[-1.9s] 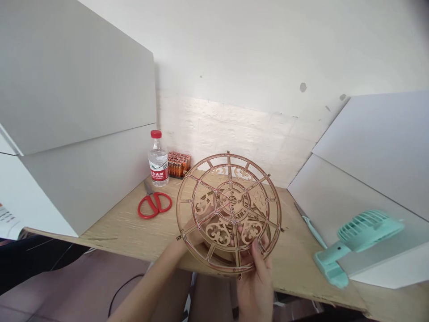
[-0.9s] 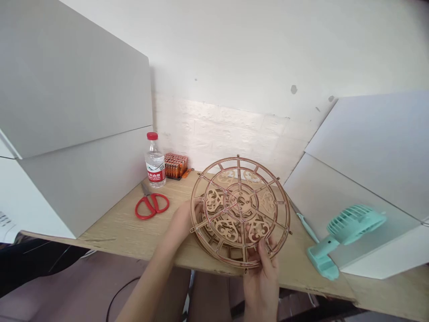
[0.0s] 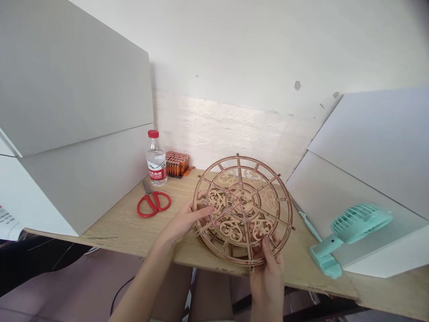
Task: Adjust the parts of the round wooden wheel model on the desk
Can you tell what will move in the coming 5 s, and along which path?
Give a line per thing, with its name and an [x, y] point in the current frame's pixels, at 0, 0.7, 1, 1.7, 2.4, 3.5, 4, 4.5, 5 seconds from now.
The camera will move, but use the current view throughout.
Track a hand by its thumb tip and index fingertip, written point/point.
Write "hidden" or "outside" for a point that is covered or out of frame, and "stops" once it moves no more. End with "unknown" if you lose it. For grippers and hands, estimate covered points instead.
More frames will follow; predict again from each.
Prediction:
round wooden spoked wheel with ornaments: [242, 200] [251, 200] [251, 200] [249, 199] [250, 198] [247, 197] stops
left hand: [214, 208]/[213, 192] [219, 221]/[219, 203] [219, 222]/[217, 207] [217, 219]/[213, 206] [220, 217]/[216, 208] [218, 215]/[216, 205] stops
right hand: [266, 238]/[272, 226] [270, 239]/[280, 228] [270, 240]/[280, 229] [266, 238]/[277, 228] [269, 240]/[279, 229] [282, 243]/[276, 227] [283, 244]/[279, 228] stops

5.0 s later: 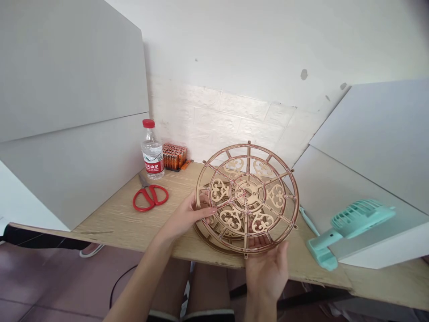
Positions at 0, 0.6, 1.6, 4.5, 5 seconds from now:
round wooden spoked wheel with ornaments: [247, 192] [247, 192] [235, 206] hidden hidden
left hand: [217, 210]/[215, 197] [216, 208]/[214, 194] [202, 189]/[195, 180] unknown
right hand: [286, 240]/[278, 222] [271, 235]/[267, 228] [272, 234]/[266, 223] unknown

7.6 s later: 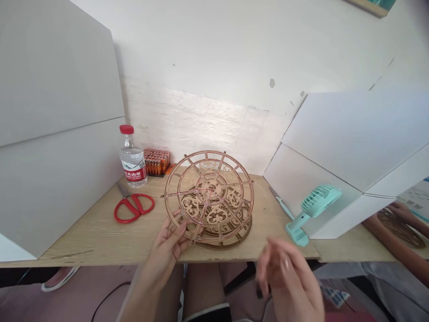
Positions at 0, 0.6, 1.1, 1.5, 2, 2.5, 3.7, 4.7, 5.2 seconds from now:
round wooden spoked wheel with ornaments: [210, 188] [213, 187] [213, 187] [215, 194] [219, 185] [216, 187] [213, 188] [213, 183] [213, 183]
left hand: [188, 225]/[183, 209] [188, 223]/[182, 206] [187, 224]/[182, 207] [188, 225]/[189, 217] [178, 221]/[175, 210] [179, 220]/[178, 214] [188, 214]/[176, 201] stops

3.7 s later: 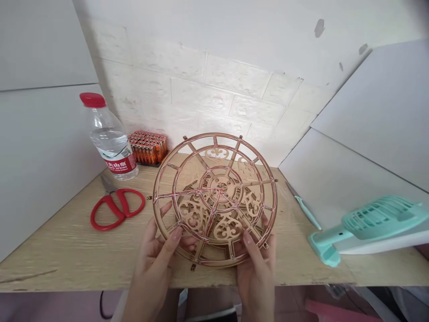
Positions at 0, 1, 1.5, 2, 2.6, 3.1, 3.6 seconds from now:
round wooden spoked wheel with ornaments: [219, 189] [220, 182] [219, 182] [219, 183] [229, 196] [230, 198] [220, 195]
left hand: [182, 230]/[169, 205] [181, 227]/[165, 202] [181, 227]/[166, 202] [180, 228]/[166, 204] [182, 235]/[177, 214] [181, 238]/[177, 215] [179, 234]/[170, 212]
right hand: [250, 234]/[267, 220] [240, 242]/[236, 238] [254, 247]/[247, 246] [234, 237]/[242, 226] [234, 234]/[240, 229] [232, 237]/[237, 238] [243, 246]/[240, 241]

